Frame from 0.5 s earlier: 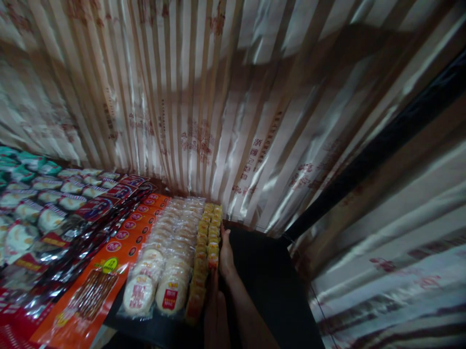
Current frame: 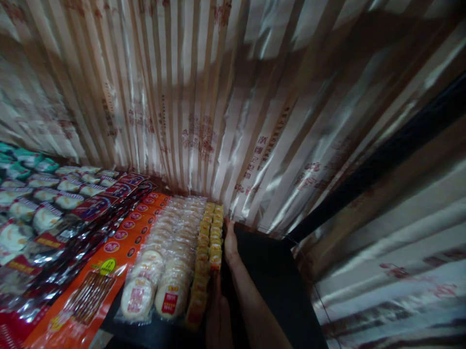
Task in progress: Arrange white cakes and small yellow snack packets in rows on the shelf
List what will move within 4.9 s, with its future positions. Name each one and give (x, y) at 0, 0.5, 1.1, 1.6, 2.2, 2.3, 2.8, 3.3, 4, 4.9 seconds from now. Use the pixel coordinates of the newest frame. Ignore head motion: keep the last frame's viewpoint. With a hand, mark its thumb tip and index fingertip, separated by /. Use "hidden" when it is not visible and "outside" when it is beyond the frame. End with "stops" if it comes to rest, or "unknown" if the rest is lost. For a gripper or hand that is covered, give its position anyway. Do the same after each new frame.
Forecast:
small yellow snack packet: hidden hidden hidden hidden hidden hidden hidden outside outside (213, 279)
left hand: (237, 312)/(235, 299) (231, 305)/(228, 289) outside outside unknown
right hand: (231, 221)/(221, 215) (237, 227)/(228, 221) outside outside outside outside unknown

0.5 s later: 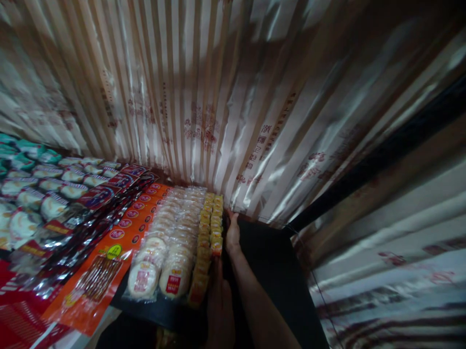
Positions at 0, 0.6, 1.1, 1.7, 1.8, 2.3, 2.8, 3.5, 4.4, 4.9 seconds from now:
small yellow snack packet: hidden hidden hidden hidden hidden hidden outside outside (214, 264) (215, 264)
left hand: (230, 287)/(228, 273) outside/(243, 346) outside unknown
right hand: (238, 216)/(229, 211) outside/(244, 340) outside outside/(199, 343) outside/(199, 346) unknown

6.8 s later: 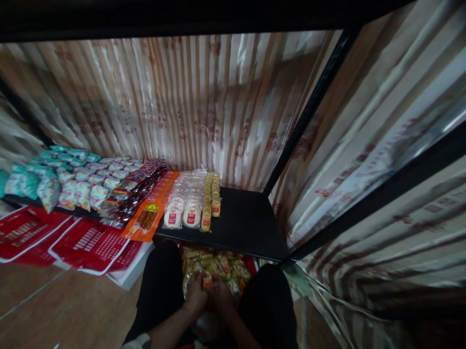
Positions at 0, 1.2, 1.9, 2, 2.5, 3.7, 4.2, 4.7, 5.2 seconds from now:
small yellow snack packet: (207, 282) (221, 217) (217, 215) stops
left hand: (203, 291)/(206, 276) (223, 234)/(222, 224) (221, 228)/(218, 219) (221, 228)/(218, 219) (223, 228)/(220, 219) (216, 272)/(220, 271) unknown
right hand: (207, 285)/(205, 284) (225, 219)/(227, 214) (220, 217)/(220, 212) (220, 217)/(220, 212) (220, 217)/(220, 212) (231, 261)/(230, 258) (230, 259)/(230, 264) (234, 260)/(232, 265) (229, 259)/(228, 258)

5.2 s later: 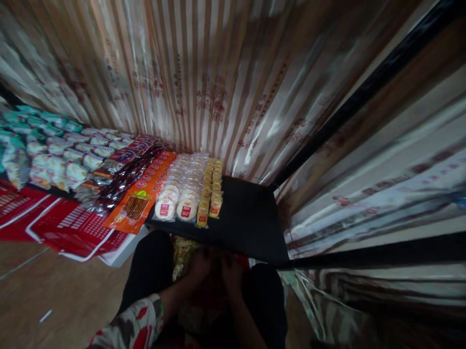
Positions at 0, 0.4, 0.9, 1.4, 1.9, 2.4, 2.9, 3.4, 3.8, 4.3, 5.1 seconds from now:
small yellow snack packet: hidden (202, 261) (209, 257) (219, 242) (221, 229) (226, 228) (220, 216) (215, 214) stops
left hand: (212, 255)/(212, 248) (194, 262)/(196, 251) (203, 250)/(201, 241) (214, 241)/(214, 230) (219, 230)/(216, 217) (222, 235)/(219, 228) (213, 244)/(219, 232) (207, 243)/(213, 232) (202, 238)/(208, 224) (202, 230)/(207, 215) (211, 231)/(215, 220)
right hand: (224, 256)/(222, 253) (210, 267)/(209, 260) (212, 267)/(212, 257) (224, 251)/(223, 240) (225, 237)/(225, 232) (234, 231)/(237, 220) (224, 217)/(222, 208) (220, 215)/(220, 206) (218, 216)/(222, 207) (214, 215)/(219, 210) (219, 216)/(218, 214)

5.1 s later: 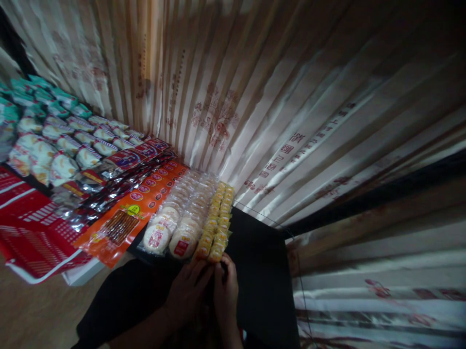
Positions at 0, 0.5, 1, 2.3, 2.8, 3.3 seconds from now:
left hand: (206, 284)/(214, 268) (208, 280)/(216, 265) (210, 280)/(215, 265) (208, 306)/(211, 286) (171, 330)/(181, 314) (174, 341)/(183, 320)
right hand: (220, 264)/(219, 258) (236, 249)/(233, 235) (238, 240)/(233, 229) (229, 303)/(219, 289) (191, 348)/(191, 318) (194, 343)/(194, 319)

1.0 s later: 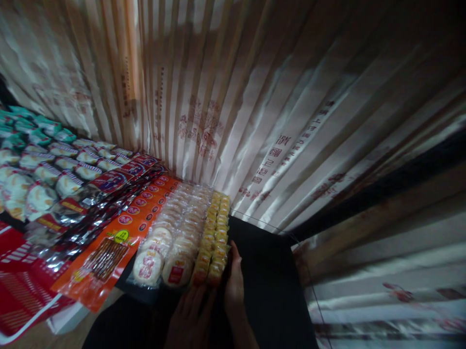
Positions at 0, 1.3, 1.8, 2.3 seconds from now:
small yellow snack packet: (214, 275) (211, 286) stops
left hand: (210, 312)/(215, 291) (211, 346)/(213, 319) outside outside
right hand: (237, 258)/(231, 243) (235, 339)/(223, 320) outside outside

